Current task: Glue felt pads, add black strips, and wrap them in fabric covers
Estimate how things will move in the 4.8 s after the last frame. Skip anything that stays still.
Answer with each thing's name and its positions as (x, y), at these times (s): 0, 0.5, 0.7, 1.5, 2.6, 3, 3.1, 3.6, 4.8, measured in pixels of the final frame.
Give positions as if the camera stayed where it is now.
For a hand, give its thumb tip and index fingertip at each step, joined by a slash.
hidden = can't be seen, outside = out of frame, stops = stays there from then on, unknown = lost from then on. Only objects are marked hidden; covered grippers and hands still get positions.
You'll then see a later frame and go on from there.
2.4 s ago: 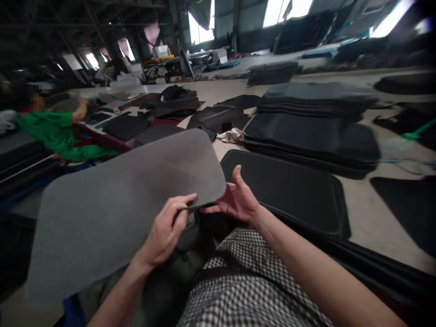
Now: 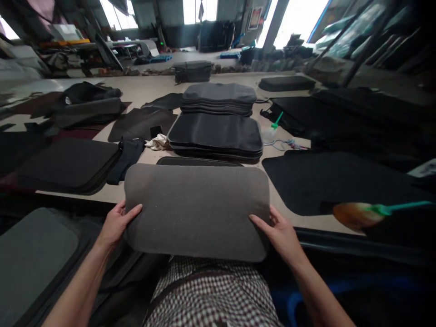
gray felt pad: (197, 211) (203, 209) (207, 198) (209, 201) (202, 190) (201, 195) (202, 189) (200, 187) (209, 191)
left hand: (142, 205)/(139, 197) (147, 199)/(145, 197) (152, 191)/(149, 191) (158, 191)/(153, 195) (153, 184)/(147, 185) unknown
right hand: (252, 216)/(253, 203) (257, 212)/(263, 202) (256, 203)/(258, 199) (258, 196)/(259, 195) (249, 188)/(252, 191) (246, 186)/(250, 191) (245, 188)/(251, 190) (237, 196)/(232, 185) (214, 198)/(219, 182)

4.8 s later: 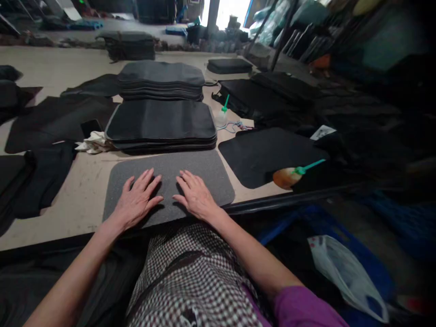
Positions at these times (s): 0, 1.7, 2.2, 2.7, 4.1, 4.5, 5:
amber glue bottle with green nozzle: (288, 176) (189, 172) (137, 198) (131, 202) (148, 152) (150, 156) (162, 152)
left hand: (160, 198)/(160, 179) (168, 208)/(162, 189) unknown
right hand: (175, 197)/(178, 179) (180, 190)/(182, 167) (119, 207)/(125, 191) (111, 216)/(112, 197) (138, 148)/(148, 145) (138, 159)/(148, 149) (154, 156)/(161, 145)

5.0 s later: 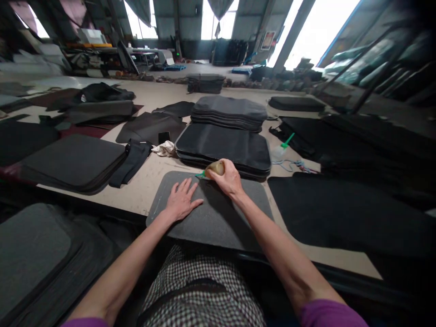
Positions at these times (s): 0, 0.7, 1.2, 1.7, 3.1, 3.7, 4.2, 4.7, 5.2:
amber glue bottle with green nozzle: (215, 169) (291, 190) (288, 189) hidden (204, 230) (254, 239) (324, 259) (358, 260) (318, 220)
left hand: (202, 200)/(197, 184) (201, 200)/(196, 184) (201, 200)/(196, 185) (198, 196)/(195, 184) (163, 213)/(160, 205) (163, 211)/(162, 205) (162, 210)/(159, 204) (179, 202)/(179, 194) (217, 222)/(220, 204)
right hand: (210, 171)/(217, 164) (286, 186)/(295, 183) (288, 185)/(296, 184) unknown

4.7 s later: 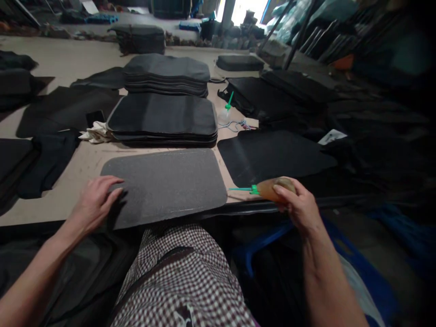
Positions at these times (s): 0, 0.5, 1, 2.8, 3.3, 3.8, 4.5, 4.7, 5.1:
amber glue bottle with green nozzle: (274, 189) (251, 169) (273, 179) hidden hidden hidden (306, 178) stops
black fabric strip: hidden hidden hidden (38, 157) (29, 160) outside (166, 221) (168, 217) (183, 191)
left hand: (122, 190)/(123, 182) (171, 197)/(174, 179) (171, 197)/(174, 179) (36, 179)/(45, 171) (24, 172)/(29, 170) outside (144, 222)/(153, 218) (150, 191)/(160, 199) (176, 170)/(174, 178)
right hand: (275, 186)/(275, 181) (250, 166)/(257, 162) (273, 174)/(275, 171) unknown

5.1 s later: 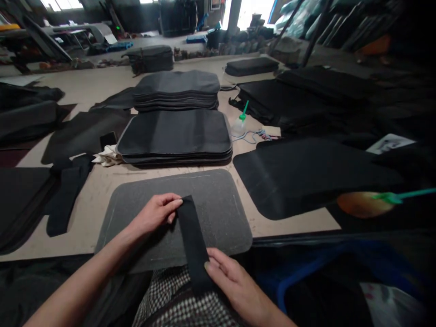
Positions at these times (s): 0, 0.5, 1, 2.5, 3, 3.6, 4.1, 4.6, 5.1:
black fabric strip: (193, 242) (207, 216) (208, 212) (202, 214) stops
black fabric strip: (63, 202) (63, 202) (63, 202) (63, 202) (37, 201) (142, 309) (142, 278) (138, 235) (141, 225)
left hand: (185, 201)/(183, 209) (199, 174)/(196, 175) (199, 174)/(198, 174) (87, 195)/(94, 184) (18, 224)/(28, 216) outside (121, 238)/(124, 240) (130, 187)/(131, 190) (143, 181)/(141, 182)
right hand: (204, 263)/(195, 261) (218, 237)/(217, 223) (219, 236)/(219, 225) (214, 249)/(205, 243) (185, 259)/(177, 250) (130, 258)/(130, 260) (118, 271)/(119, 271) (139, 256)/(139, 232) (134, 248)/(133, 233)

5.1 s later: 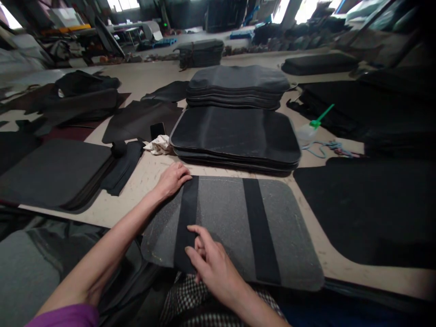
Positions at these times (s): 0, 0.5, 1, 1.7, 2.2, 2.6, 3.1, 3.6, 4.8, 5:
black fabric strip: (187, 223) (188, 221) (185, 219) (185, 218) (184, 218) (184, 217) (180, 212) (185, 221) (189, 230) (189, 230)
left hand: (191, 177)/(188, 178) (188, 178)/(191, 180) (185, 189)/(189, 180) (184, 190)/(188, 181) (184, 189)/(188, 180) (188, 187)/(188, 182) (217, 220)/(223, 206) (181, 230)/(189, 217) unknown
right hand: (188, 248)/(185, 230) (188, 251)/(188, 233) (179, 257)/(180, 233) (182, 257)/(180, 238) (181, 257)/(179, 242) (182, 258)/(180, 256) (186, 258)/(177, 245) (192, 258)/(181, 251) (303, 226)/(302, 209) (350, 240)/(344, 224)

